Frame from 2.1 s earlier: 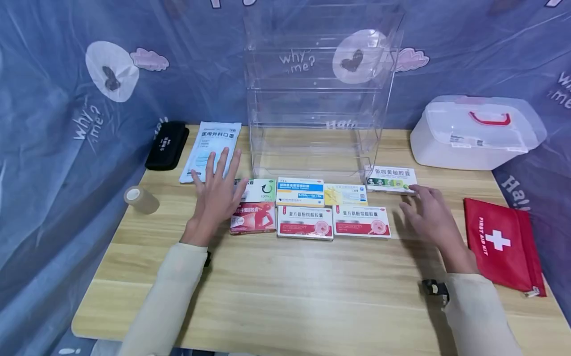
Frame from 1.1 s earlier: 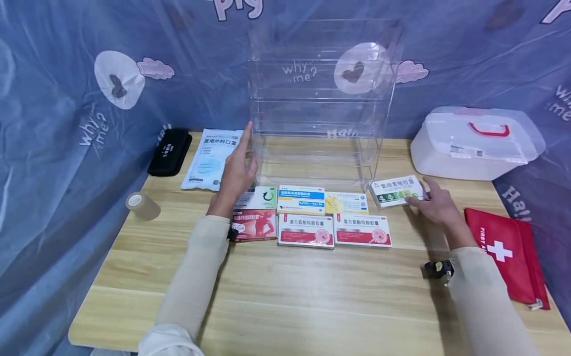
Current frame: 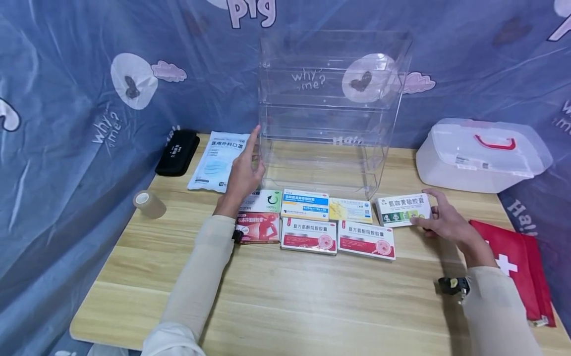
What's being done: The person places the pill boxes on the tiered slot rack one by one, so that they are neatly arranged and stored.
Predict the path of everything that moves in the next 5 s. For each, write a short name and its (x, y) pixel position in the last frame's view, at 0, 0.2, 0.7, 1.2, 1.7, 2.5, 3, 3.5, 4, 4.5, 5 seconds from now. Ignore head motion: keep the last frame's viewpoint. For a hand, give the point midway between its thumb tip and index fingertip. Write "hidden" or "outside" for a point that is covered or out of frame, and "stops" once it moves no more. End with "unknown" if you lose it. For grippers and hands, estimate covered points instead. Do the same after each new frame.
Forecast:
white and green pill box: (403, 209) (405, 210) (407, 210) (410, 209) (421, 190) (392, 96) (366, 20) (321, 47) (294, 48) stops
right hand: (427, 205) (429, 206) (433, 207) (441, 207) (454, 193) (434, 98) (408, 10) (359, 28) (335, 34) (335, 36) (340, 31)

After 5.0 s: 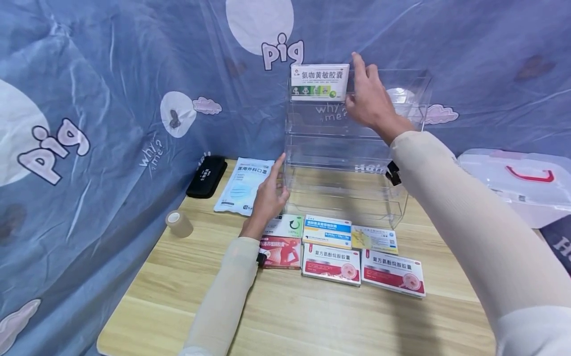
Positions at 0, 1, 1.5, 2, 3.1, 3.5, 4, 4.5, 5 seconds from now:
yellow and white pill box: (374, 238) (374, 238) (375, 239) (374, 240) (379, 239) (381, 238) (385, 229) (408, 165) (416, 103)
right hand: (361, 69) (452, 171) (403, 236) (398, 246) (404, 243) (408, 239) (413, 228) (442, 170) (451, 104)

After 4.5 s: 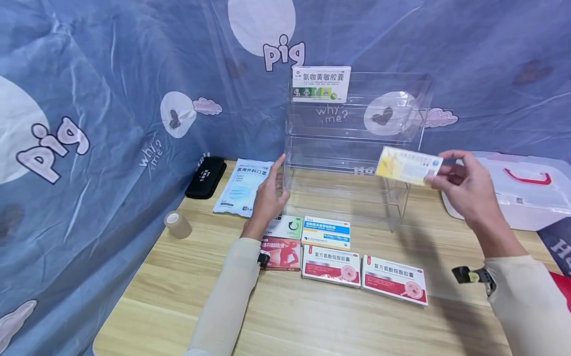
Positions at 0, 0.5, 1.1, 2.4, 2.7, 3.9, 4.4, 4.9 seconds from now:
yellow and white pill box: (409, 166) (417, 105) (416, 62) (377, 88) stops
right hand: (441, 171) (451, 106) (455, 52) (412, 74) (415, 76) (450, 143) (430, 253) (418, 285)

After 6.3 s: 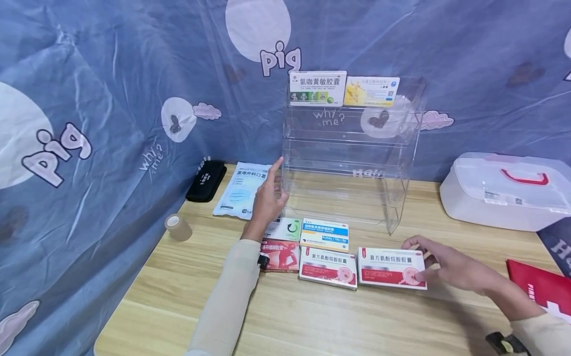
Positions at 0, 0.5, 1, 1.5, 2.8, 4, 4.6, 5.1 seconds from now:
red and white pill box: (392, 268) (407, 188) (395, 115) (355, 116) (314, 120) stops
right hand: (418, 267) (438, 186) (428, 109) (381, 105) (345, 119) (349, 231) (351, 237) (350, 242)

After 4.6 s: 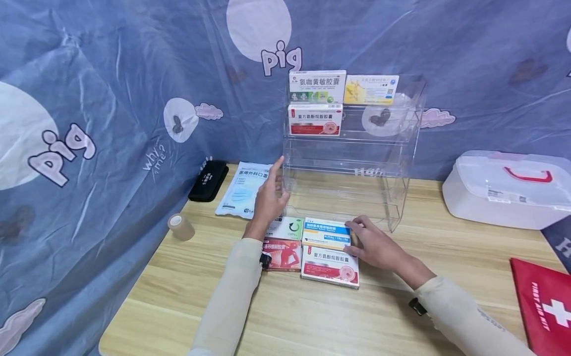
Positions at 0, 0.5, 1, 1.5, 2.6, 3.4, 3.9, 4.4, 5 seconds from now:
blue, white and orange pill box: (326, 234) (326, 236) (326, 237) (328, 238) (378, 150) (386, 98) (384, 98) (374, 118) (369, 122)
right hand: (351, 236) (351, 242) (351, 240) (353, 240) (416, 147) (427, 91) (424, 87) (413, 103) (406, 111)

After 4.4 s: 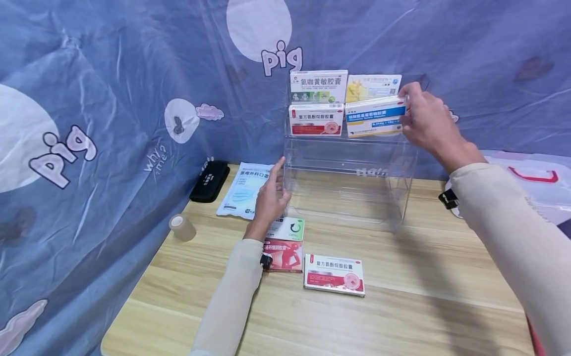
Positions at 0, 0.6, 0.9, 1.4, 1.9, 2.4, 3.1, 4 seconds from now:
red and white pill box: (334, 275) (334, 275) (334, 275) (334, 275) (334, 275) (335, 274) (337, 277) (357, 170)
right hand: (415, 102) (408, 111) (410, 112) (408, 116) (381, 183) (353, 262) (353, 278) (389, 175)

